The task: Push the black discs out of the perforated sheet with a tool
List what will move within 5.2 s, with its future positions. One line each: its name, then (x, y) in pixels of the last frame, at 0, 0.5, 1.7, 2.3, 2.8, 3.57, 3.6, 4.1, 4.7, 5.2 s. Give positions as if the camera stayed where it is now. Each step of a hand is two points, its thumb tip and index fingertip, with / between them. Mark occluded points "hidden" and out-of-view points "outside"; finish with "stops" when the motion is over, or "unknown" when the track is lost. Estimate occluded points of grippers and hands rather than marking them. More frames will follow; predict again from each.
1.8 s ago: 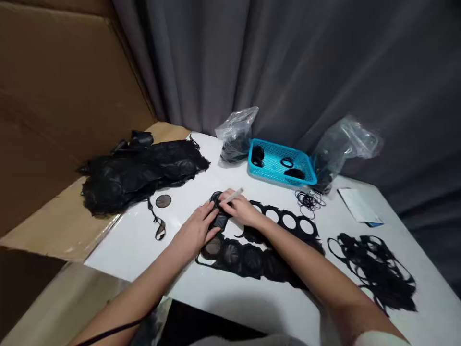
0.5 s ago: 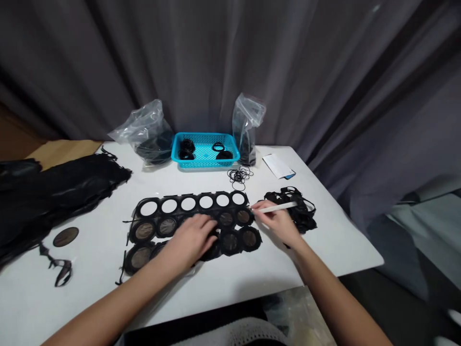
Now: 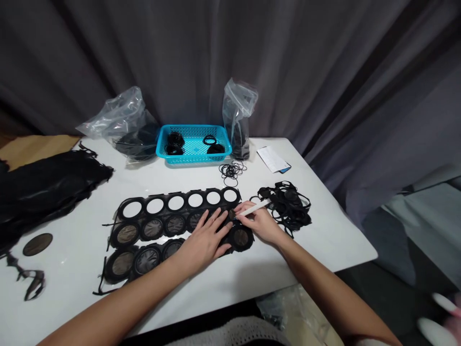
white pen-like tool: (254, 209) (252, 209) (230, 212) (257, 188) (212, 215) (238, 185) (241, 183) (189, 217) (187, 223) (214, 183)
thin black disc: hidden hidden (213, 220) (242, 191) hidden hidden hidden hidden hidden hidden
thin black disc: (195, 221) (195, 221) (195, 221) (195, 224) (195, 226) (221, 195) (224, 191) hidden hidden hidden
thin black disc: (175, 225) (175, 225) (175, 225) (175, 225) (175, 225) (176, 228) (176, 228) (176, 230) (175, 233) (200, 189)
left hand: (229, 244)/(233, 225) (227, 244)/(233, 224) (212, 255)/(217, 231) (212, 256)/(217, 232) (192, 262)/(197, 237) (192, 262)/(198, 238) (192, 263)/(198, 238) (169, 265)/(173, 242) stops
right hand: (238, 215)/(238, 220) (238, 214)/(240, 219) (218, 220)/(217, 224) (243, 189)/(241, 195) (199, 225)/(198, 229) (221, 191)/(222, 197) (225, 186)/(226, 192) (175, 229)/(175, 234) (172, 236)/(175, 242) (199, 187)/(199, 194)

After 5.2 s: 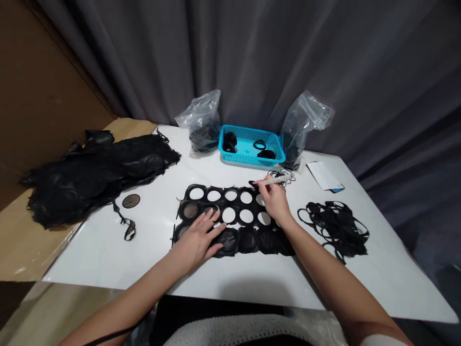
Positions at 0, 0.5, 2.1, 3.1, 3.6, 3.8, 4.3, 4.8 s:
white pen-like tool: (274, 181) (223, 206) (385, 236) (205, 206) (199, 216) (240, 177) (248, 194) (290, 201)
thin black disc: (191, 210) (191, 210) (191, 210) (187, 217) (213, 191) (223, 182) (226, 200) (254, 201)
left hand: (221, 243)/(227, 226) (197, 237)/(204, 225) (170, 216)/(166, 203) (182, 244)/(186, 226) (182, 242)/(187, 227) (181, 242)/(187, 226) (202, 231)/(208, 232) (211, 216)/(212, 222)
right hand: (258, 182)/(255, 187) (211, 210)/(209, 215) (350, 228)/(353, 232) (190, 216)/(192, 219) (196, 206)/(193, 211) (224, 177)/(222, 182) (227, 196)/(228, 201) (266, 198)/(266, 205)

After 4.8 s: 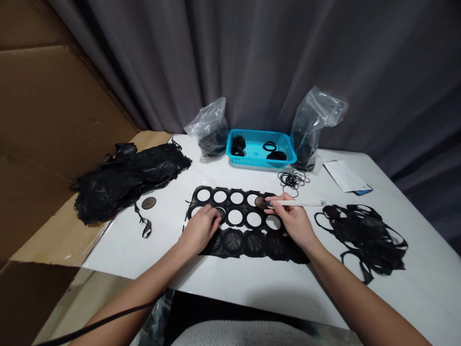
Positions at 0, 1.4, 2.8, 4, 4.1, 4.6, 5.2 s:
white pen-like tool: (297, 203) (254, 201) (232, 211) (435, 240) (417, 240) (328, 247) (327, 246)
thin black disc: (218, 214) (215, 215) (214, 215) (378, 221) hidden hidden hidden
left hand: (217, 217)/(218, 223) (207, 239)/(212, 229) (209, 240)/(214, 227) (237, 229)/(241, 225) (257, 243)/(267, 234) (281, 267)/(294, 252) (282, 268)/(296, 253)
right hand: (271, 200)/(272, 207) (234, 203)/(231, 209) (218, 218)/(221, 222) (392, 223)/(390, 226) (375, 225)/(372, 229) (307, 245)/(310, 251) (303, 246)/(304, 252)

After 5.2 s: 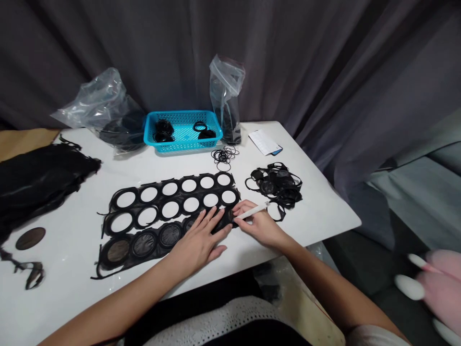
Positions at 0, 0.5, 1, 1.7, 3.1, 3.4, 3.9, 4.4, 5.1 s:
white pen-like tool: (251, 211) (270, 190) (231, 218) (225, 249) hidden (218, 202) (184, 234) (180, 273) (162, 243)
thin black disc: (235, 216) (245, 193) hidden hidden hidden hidden hidden hidden hidden
thin black disc: (189, 232) (189, 232) (189, 232) hidden (199, 224) (193, 213) hidden hidden hidden
thin black disc: (144, 243) (144, 243) (144, 243) (144, 243) (144, 243) (144, 243) (144, 243) (144, 243) (144, 256)
left hand: (224, 245)/(232, 227) (223, 255)/(230, 232) (210, 257)/(214, 236) (209, 256)/(215, 237) (185, 266)/(193, 247) (183, 272)/(188, 250) (169, 281)/(172, 259) (168, 282)/(172, 259) (145, 299)/(145, 274)
right hand: (235, 219)/(236, 224) (252, 189)/(248, 192) (217, 226)/(219, 231) (217, 231)/(213, 234) (208, 222)/(204, 225) (200, 207)/(201, 211) (170, 249)/(176, 254) (173, 252)/(167, 256) (143, 261)/(144, 265)

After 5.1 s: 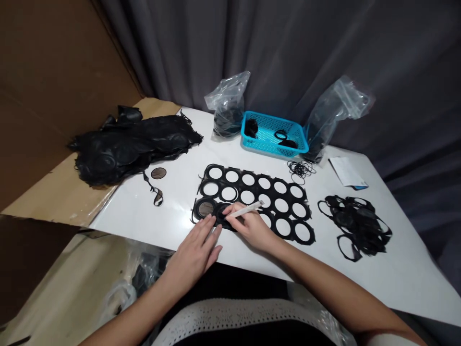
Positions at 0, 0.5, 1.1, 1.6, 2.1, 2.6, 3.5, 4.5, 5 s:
white pen-like tool: (245, 210) (240, 212) (254, 185) (219, 205) (219, 207) (264, 178) (286, 169) (242, 146) (245, 172)
thin black disc: (223, 213) (222, 214) (231, 190) hidden hidden hidden hidden hidden hidden
thin black disc: (205, 209) (205, 209) (205, 209) (202, 210) (202, 211) (229, 192) hidden hidden hidden
left hand: (218, 245)/(222, 227) (217, 244)/(222, 225) (214, 244)/(220, 226) (203, 242)/(205, 223) (201, 241)/(204, 222) (200, 237)/(203, 221) (217, 193)/(218, 184) (215, 197)/(218, 186) (229, 199)/(230, 184)
right hand: (228, 216)/(227, 220) (224, 219)/(226, 225) (238, 185)/(234, 188) (204, 213)/(206, 217) (205, 213)/(207, 218) (242, 179)/(250, 188) (265, 169)/(263, 174) (238, 147)/(235, 152) (231, 176)/(231, 181)

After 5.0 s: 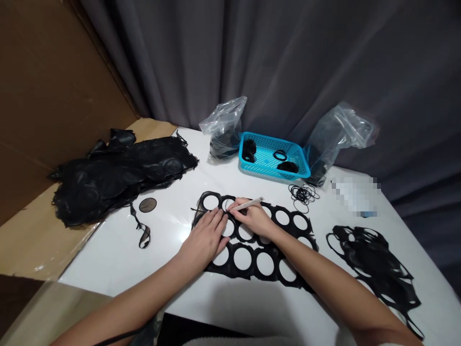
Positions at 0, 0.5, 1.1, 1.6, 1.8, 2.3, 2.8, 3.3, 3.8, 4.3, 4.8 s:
white pen-like tool: (246, 205) (244, 204) (267, 208) (259, 220) (261, 211) (288, 211) (286, 213) (285, 216) (288, 211) (286, 212) (272, 231)
left hand: (229, 235)/(230, 216) (227, 235)/(228, 217) (243, 237)/(244, 217) (240, 238)/(245, 219) (240, 239)/(244, 220) (263, 239)/(260, 216) (261, 241)/(261, 220) stops
right hand: (231, 209)/(231, 215) (240, 196)/(236, 199) (252, 212)/(250, 214) (248, 218)/(243, 219) (257, 202)/(253, 203) (271, 213)/(270, 216) (269, 214)/(271, 219) (268, 214)/(272, 221) (269, 213)/(271, 218) (269, 213)/(270, 218) (267, 216)/(261, 215)

